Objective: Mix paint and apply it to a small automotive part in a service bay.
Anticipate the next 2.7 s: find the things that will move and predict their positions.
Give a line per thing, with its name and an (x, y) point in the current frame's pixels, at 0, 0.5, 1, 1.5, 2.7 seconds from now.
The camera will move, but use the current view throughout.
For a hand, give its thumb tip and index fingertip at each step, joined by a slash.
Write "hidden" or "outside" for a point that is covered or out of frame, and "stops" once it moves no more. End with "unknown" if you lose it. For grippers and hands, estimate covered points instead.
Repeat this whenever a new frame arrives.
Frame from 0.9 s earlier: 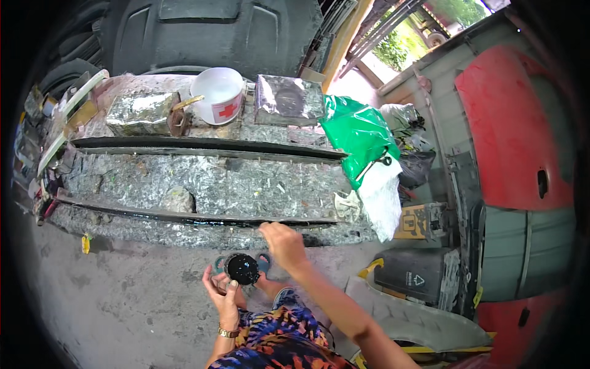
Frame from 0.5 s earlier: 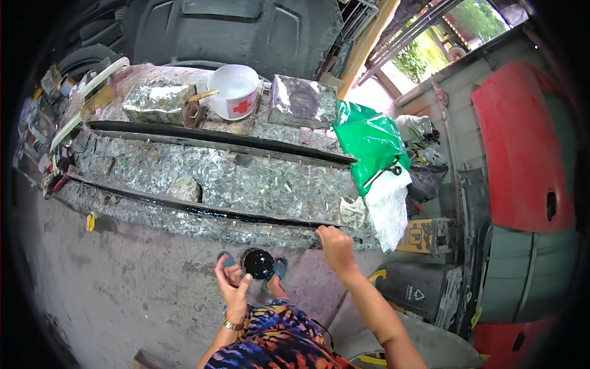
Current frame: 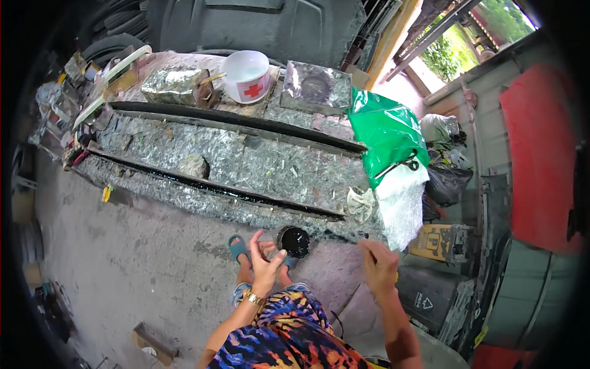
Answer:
small cup of black paint: (293, 242) (301, 239) (285, 242) (270, 245) (265, 252)
small paintbrush: (347, 239) (335, 242) (334, 218) (320, 213) (329, 218)
left hand: (284, 251)/(261, 230) (293, 247)/(270, 227) (276, 250)/(255, 230) (260, 254)/(239, 235) (255, 262)/(235, 240)
right hand: (356, 246)/(358, 240) (354, 239)/(350, 242) (344, 226)/(343, 222) (326, 224)/(324, 218) (340, 232)/(335, 223)

